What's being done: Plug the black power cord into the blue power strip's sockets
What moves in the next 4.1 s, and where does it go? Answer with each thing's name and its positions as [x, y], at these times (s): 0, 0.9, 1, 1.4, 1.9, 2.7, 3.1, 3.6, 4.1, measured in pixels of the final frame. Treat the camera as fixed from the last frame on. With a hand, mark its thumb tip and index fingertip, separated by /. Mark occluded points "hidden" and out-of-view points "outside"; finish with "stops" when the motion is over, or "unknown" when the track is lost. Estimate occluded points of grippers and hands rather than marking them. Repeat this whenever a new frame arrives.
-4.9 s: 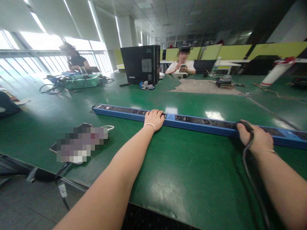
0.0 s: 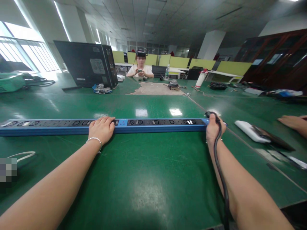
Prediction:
black power cord with plug: [218, 165] [189, 169] [189, 170] [190, 169] [160, 156] [150, 157] [152, 158] [143, 151] [126, 159]
right hand: [210, 115]/[207, 114] [179, 121]/[179, 116] [179, 121]/[179, 117] [179, 121]/[180, 117] [153, 120]/[152, 115] [147, 122]/[146, 117] [148, 123]/[148, 118] [137, 118]/[139, 112] [121, 121]/[123, 116]

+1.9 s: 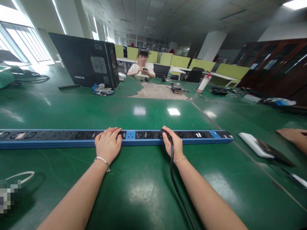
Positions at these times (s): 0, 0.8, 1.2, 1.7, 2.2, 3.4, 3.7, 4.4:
black power cord with plug: [173, 177] [161, 176] [163, 177] [155, 171] [137, 179] [136, 192] [136, 179] [97, 196]
left hand: [120, 135]/[121, 130] [119, 135]/[122, 130] [117, 135]/[119, 128] [116, 135]/[118, 128] [117, 135]/[120, 129] [134, 134]/[131, 133] [126, 116]/[121, 113] [101, 132]/[98, 131]
right hand: [164, 134]/[162, 129] [157, 136]/[155, 129] [158, 137]/[157, 130] [148, 132]/[149, 125] [129, 134]/[131, 128] [145, 147]/[141, 135] stops

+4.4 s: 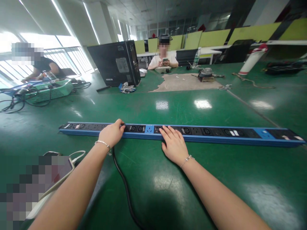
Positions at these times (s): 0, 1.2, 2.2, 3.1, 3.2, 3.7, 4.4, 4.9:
black power cord with plug: [123, 178] [123, 170] [146, 177] [145, 175] [146, 175] [175, 173] [180, 180] [183, 180]
left hand: [124, 126]/[123, 125] [126, 117]/[125, 116] [151, 126]/[150, 126] [144, 134]/[144, 125] stops
right hand: [164, 142]/[159, 130] [164, 142]/[160, 129] [164, 141]/[161, 129] [149, 133]/[145, 126] [150, 133]/[144, 127] [176, 126]/[172, 120] [176, 133]/[173, 125] [176, 133]/[172, 125]

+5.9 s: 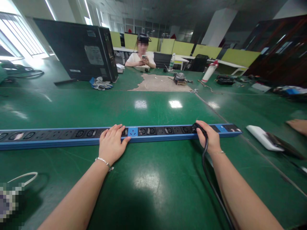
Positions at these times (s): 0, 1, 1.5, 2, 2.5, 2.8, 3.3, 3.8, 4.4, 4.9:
black power cord with plug: [206, 175] [208, 177] [234, 175] [235, 173] [233, 174] [232, 173] [227, 176] [246, 175] [236, 176] [235, 178]
right hand: [198, 129]/[196, 122] [206, 127]/[204, 121] [224, 128]/[224, 123] [222, 127]/[221, 122] [221, 127]/[220, 123] [221, 128]/[220, 123] [218, 130]/[218, 125] [246, 129]/[247, 122] [226, 129]/[225, 124] [227, 129]/[226, 124]

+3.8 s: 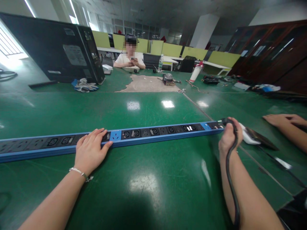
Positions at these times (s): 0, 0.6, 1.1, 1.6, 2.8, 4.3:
black power cord with plug: [228, 170] [220, 172] [219, 174] [215, 172] [216, 171] [192, 175]
right hand: [226, 126]/[227, 119] [210, 127]/[209, 122] [210, 127]/[209, 122] [205, 125]/[204, 121] [206, 126]/[205, 121] [182, 128]/[181, 124]

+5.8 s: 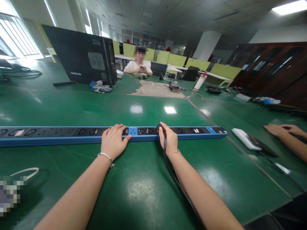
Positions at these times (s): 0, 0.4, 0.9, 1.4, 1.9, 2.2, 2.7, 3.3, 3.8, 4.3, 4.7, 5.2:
black power cord with plug: [172, 174] [173, 174] [170, 174] [165, 177] [167, 180] [167, 180] [172, 170] [151, 177] [143, 178] [142, 182] [139, 183] [140, 187]
left hand: [129, 135]/[125, 127] [129, 135]/[125, 127] [129, 135]/[125, 127] [129, 135]/[125, 127] [129, 135]/[125, 127] [129, 136]/[126, 127] [130, 136]/[127, 127] [130, 136]/[128, 127] [130, 136]/[128, 127] [130, 136]/[127, 127] [125, 131]/[126, 123] [137, 127]/[135, 129]
right hand: [161, 128]/[159, 123] [163, 128]/[161, 123] [158, 128]/[156, 123] [159, 134]/[158, 126] [159, 133]/[157, 126] [159, 132]/[157, 126] [170, 125]/[171, 119] [138, 128]/[137, 123] [134, 128]/[135, 122] [133, 131]/[133, 125] [138, 138]/[135, 126] [150, 141]/[145, 131]

